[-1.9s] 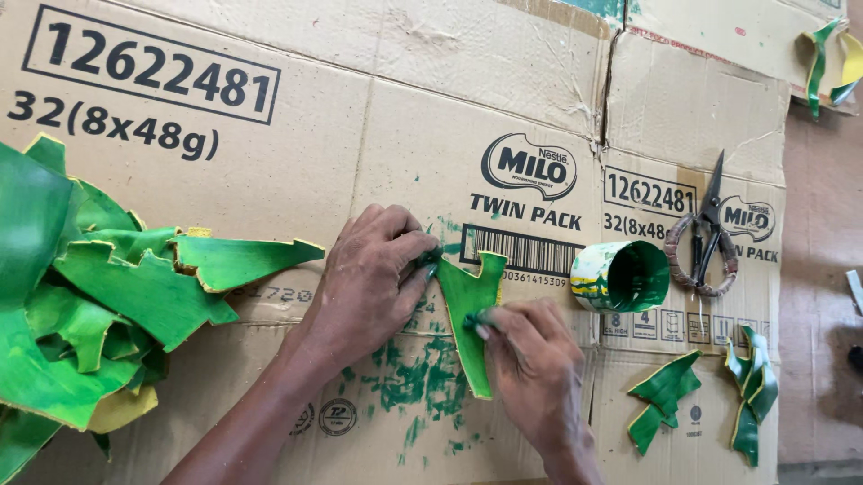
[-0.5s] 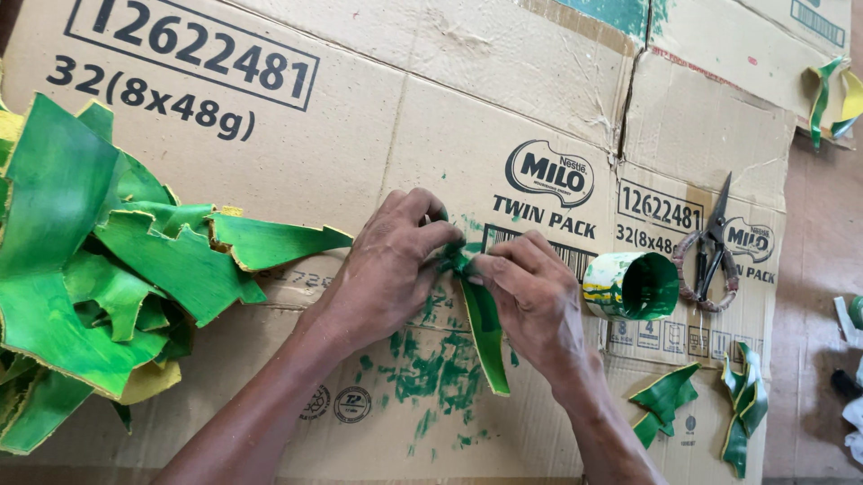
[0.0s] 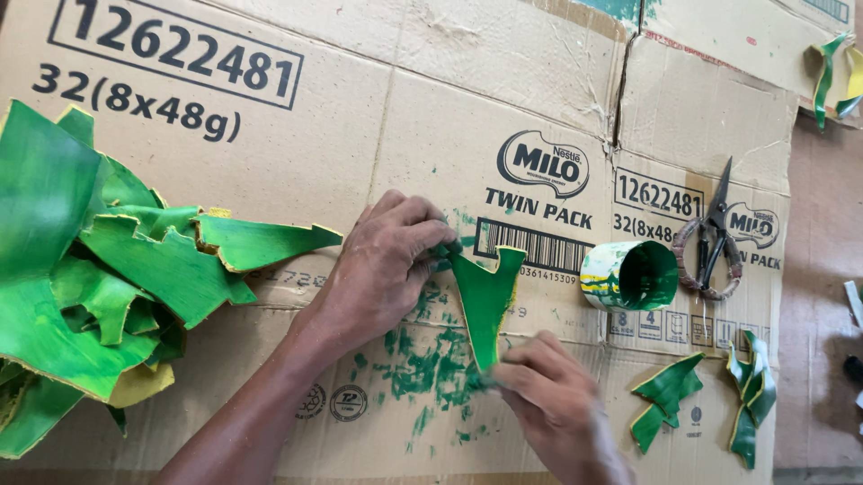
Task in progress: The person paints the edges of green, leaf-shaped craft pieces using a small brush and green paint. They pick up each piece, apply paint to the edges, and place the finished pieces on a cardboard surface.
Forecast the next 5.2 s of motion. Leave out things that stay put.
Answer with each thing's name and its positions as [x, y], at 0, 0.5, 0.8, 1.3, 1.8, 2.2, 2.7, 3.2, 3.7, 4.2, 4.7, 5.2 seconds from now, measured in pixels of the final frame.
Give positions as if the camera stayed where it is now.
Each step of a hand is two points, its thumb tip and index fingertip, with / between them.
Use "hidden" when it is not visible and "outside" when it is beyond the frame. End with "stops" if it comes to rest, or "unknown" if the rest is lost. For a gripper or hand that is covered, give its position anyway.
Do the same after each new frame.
green Y-shaped craft piece: [484, 296] [486, 292] [494, 294] [487, 293] [487, 291] [480, 303] [474, 294] [473, 303] [484, 302] [485, 297] [526, 232] outside
small green paint-soaked dauber: [479, 381] [491, 312] [486, 405] [516, 241] [481, 397] [476, 259] [479, 344] [480, 283] [507, 473] [525, 419] [657, 376] outside
left hand: [431, 264]/[452, 240] [430, 260]/[456, 236] [432, 263]/[456, 240] [435, 262]/[453, 237] [431, 261]/[451, 239] [431, 267]/[446, 243] [425, 261]/[440, 243] [427, 265]/[441, 248] [426, 263]/[446, 243] [426, 295]/[452, 255] [476, 245]/[489, 215] [837, 77]/outside
right hand: [496, 375]/[495, 362] [497, 317]/[494, 306] [504, 404]/[500, 389] [519, 250]/[522, 233] [499, 398]/[494, 382] [490, 272]/[484, 257] [493, 345]/[477, 338] [490, 289]/[480, 279] [518, 476]/[517, 459] [542, 421]/[538, 407] [667, 377]/[681, 354] outside

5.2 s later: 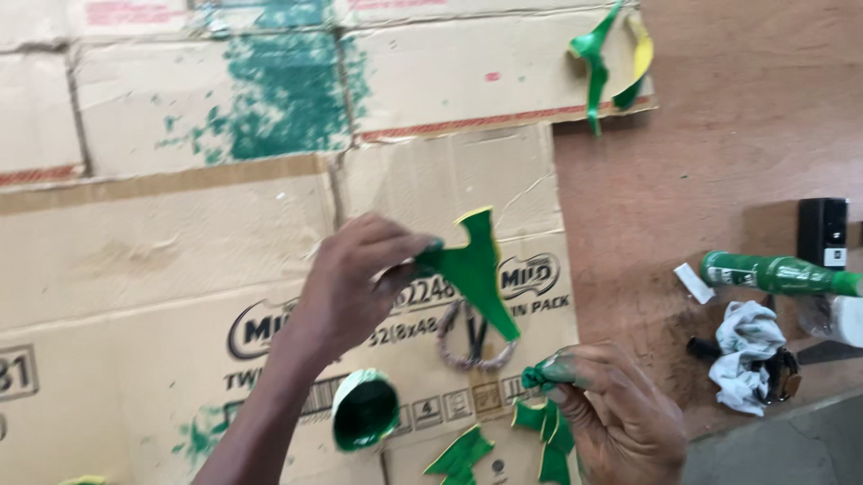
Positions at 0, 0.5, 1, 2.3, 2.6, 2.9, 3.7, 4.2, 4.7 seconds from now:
green Y-shaped craft piece: [473, 272] [562, 90] [581, 100] stops
small green paint-soaked dauber: [537, 377] [621, 258] [627, 262] outside outside outside [391, 403] [404, 409] outside
green triangular craft piece: outside outside outside outside outside [265, 472] [275, 446] [279, 459] [285, 434]
left hand: [413, 270]/[431, 241] [526, 88]/[539, 64] [518, 83]/[535, 26] outside outside outside/[215, 449] [226, 462]/[229, 436] [242, 484]/[256, 453] outside
right hand: [546, 379]/[559, 361] [628, 269]/[637, 251] [628, 273]/[638, 254] outside outside outside [402, 413]/[395, 390] [413, 423]/[412, 405] outside

